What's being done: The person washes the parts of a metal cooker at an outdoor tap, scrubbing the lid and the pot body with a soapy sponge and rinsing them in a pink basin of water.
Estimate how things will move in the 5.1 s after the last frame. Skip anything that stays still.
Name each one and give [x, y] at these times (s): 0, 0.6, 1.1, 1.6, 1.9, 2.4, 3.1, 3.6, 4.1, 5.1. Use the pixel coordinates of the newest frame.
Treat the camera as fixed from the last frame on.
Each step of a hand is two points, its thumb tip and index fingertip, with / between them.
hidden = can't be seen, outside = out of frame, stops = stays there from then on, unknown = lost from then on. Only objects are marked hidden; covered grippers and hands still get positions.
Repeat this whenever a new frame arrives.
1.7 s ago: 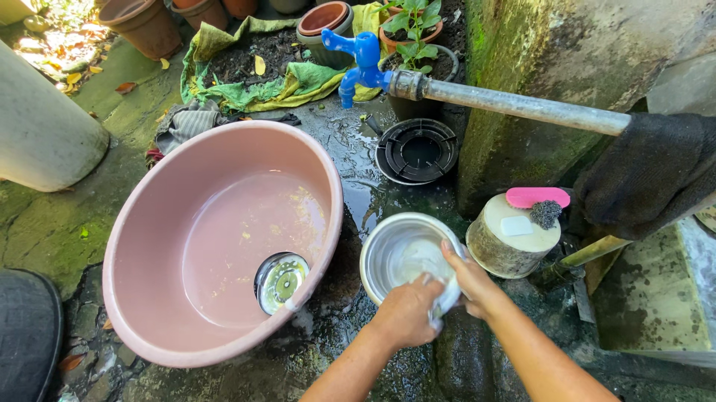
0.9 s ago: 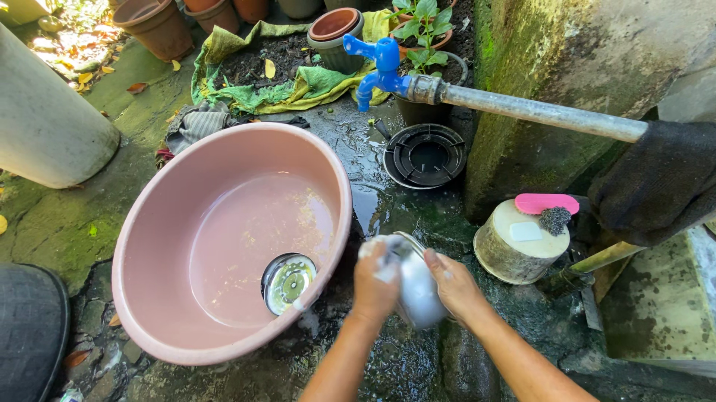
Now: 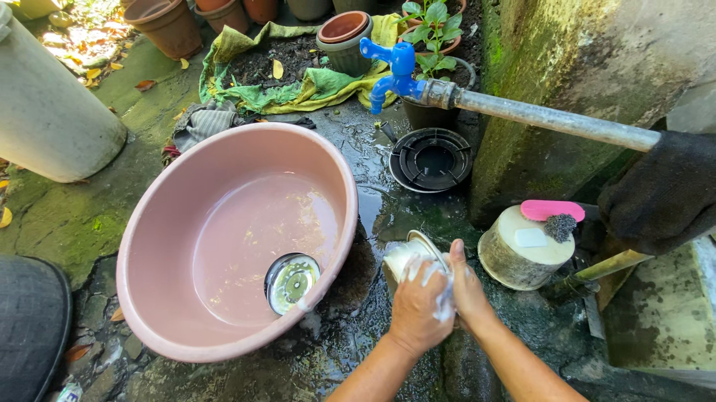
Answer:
metal cooker pot: [416, 270] [394, 298] [429, 289] [426, 295] [427, 290] [427, 277] [426, 267] [416, 294] [419, 305] [440, 291]
soapy sponge: [423, 271] [358, 253] [413, 265] [399, 266] [401, 259] [398, 266] [424, 278] [373, 246] [392, 253] [425, 269]
left hand: [444, 292]/[441, 278] [374, 253]/[373, 247] [432, 283]/[429, 271] [413, 272]/[418, 267] [422, 268]/[418, 260] [407, 280]/[410, 260] [438, 299]/[444, 285] [379, 249]/[382, 243] [405, 264]/[405, 251] [448, 294]/[449, 281]
right hand: [463, 246]/[430, 259] [425, 264]/[409, 285] [453, 248]/[426, 273] [448, 249]/[425, 283] [449, 247]/[426, 278] [456, 244]/[440, 248] [465, 239]/[448, 243] [449, 250]/[430, 270] [436, 255]/[418, 282] [461, 246]/[435, 276]

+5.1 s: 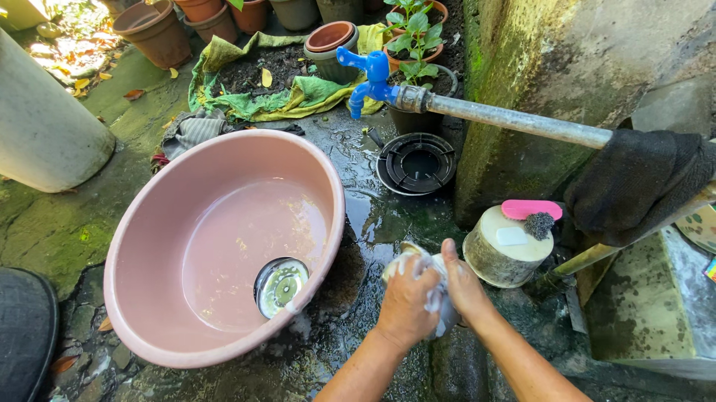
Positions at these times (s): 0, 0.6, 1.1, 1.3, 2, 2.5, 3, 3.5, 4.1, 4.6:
metal cooker pot: [431, 290] [419, 299] [421, 302] [421, 304] [408, 301] [421, 301] [401, 307] [428, 311] [435, 313] [418, 308]
soapy sponge: [415, 268] [389, 262] [390, 258] [394, 268] [373, 257] [402, 272] [368, 257] [406, 275] [420, 280] [384, 267]
left hand: [437, 293]/[438, 280] [399, 269]/[397, 262] [400, 260]/[397, 256] [402, 266]/[399, 261] [382, 253]/[375, 255] [415, 276]/[409, 269] [382, 259]/[379, 261] [421, 285]/[421, 279] [431, 289]/[430, 282] [392, 270]/[392, 263]
right hand: [451, 246]/[426, 276] [437, 252]/[421, 280] [441, 252]/[428, 285] [436, 250]/[426, 286] [434, 255]/[417, 284] [442, 248]/[419, 282] [428, 258]/[415, 287] [441, 248]/[426, 264] [441, 253]/[416, 280] [435, 254]/[417, 291]

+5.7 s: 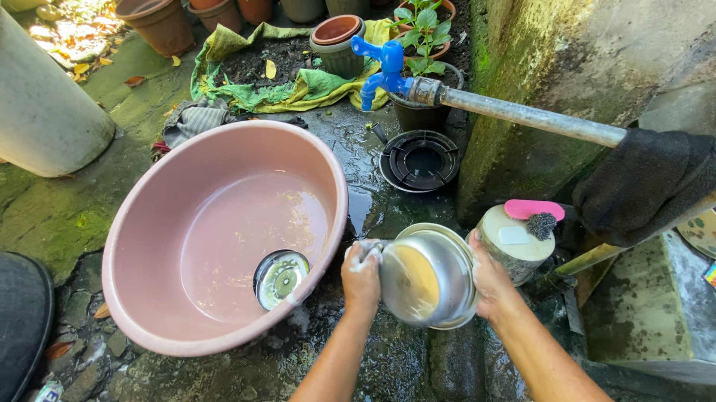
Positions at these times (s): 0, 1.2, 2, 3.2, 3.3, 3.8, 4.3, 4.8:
metal cooker pot: [427, 277] [431, 299] [429, 296] [417, 284] [424, 289] [423, 300] [406, 299] [407, 320]
soapy sponge: [368, 251] [420, 283] [410, 275] [421, 282] [409, 275] [397, 261] [363, 259] [381, 262]
left hand: [378, 251]/[377, 243] [435, 296]/[431, 287] [427, 287]/[426, 276] [432, 296]/[434, 285] [428, 290]/[427, 279] [415, 272]/[411, 264] [376, 257]/[377, 255] [397, 269]/[389, 264]
right hand: [477, 232]/[451, 246] [436, 252]/[423, 269] [436, 249]/[425, 269] [432, 247]/[422, 262] [435, 248]/[420, 263] [428, 254]/[416, 270] [423, 260]/[418, 273] [415, 274]/[415, 284]

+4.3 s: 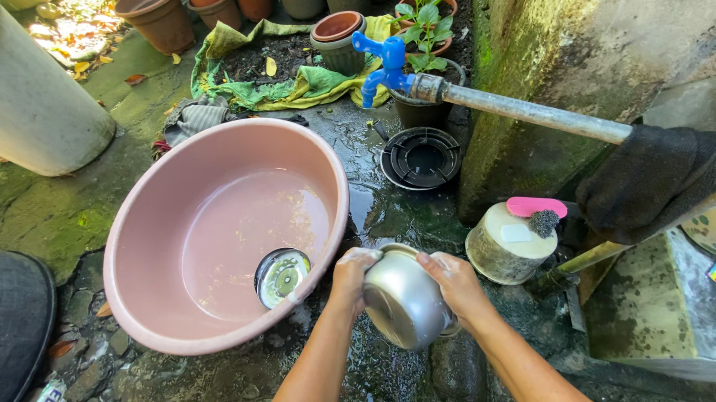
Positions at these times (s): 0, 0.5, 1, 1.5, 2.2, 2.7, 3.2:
metal cooker pot: [406, 296] [408, 317] [416, 281] [422, 286] [435, 272] [432, 271] [433, 277]
soapy sponge: [362, 257] [380, 260] [403, 272] [377, 252] [402, 264] [393, 259] [394, 257]
left hand: [376, 254]/[376, 253] [396, 266]/[388, 261] [418, 277]/[417, 260] [385, 251]/[384, 245] [417, 269]/[405, 250] [402, 254]/[397, 244] [407, 258]/[406, 250]
right hand: [422, 256]/[418, 270] [415, 270]/[415, 281] [437, 247]/[432, 256] [437, 248]/[430, 255] [450, 239]/[446, 249] [450, 237]/[446, 243] [442, 243]/[440, 254]

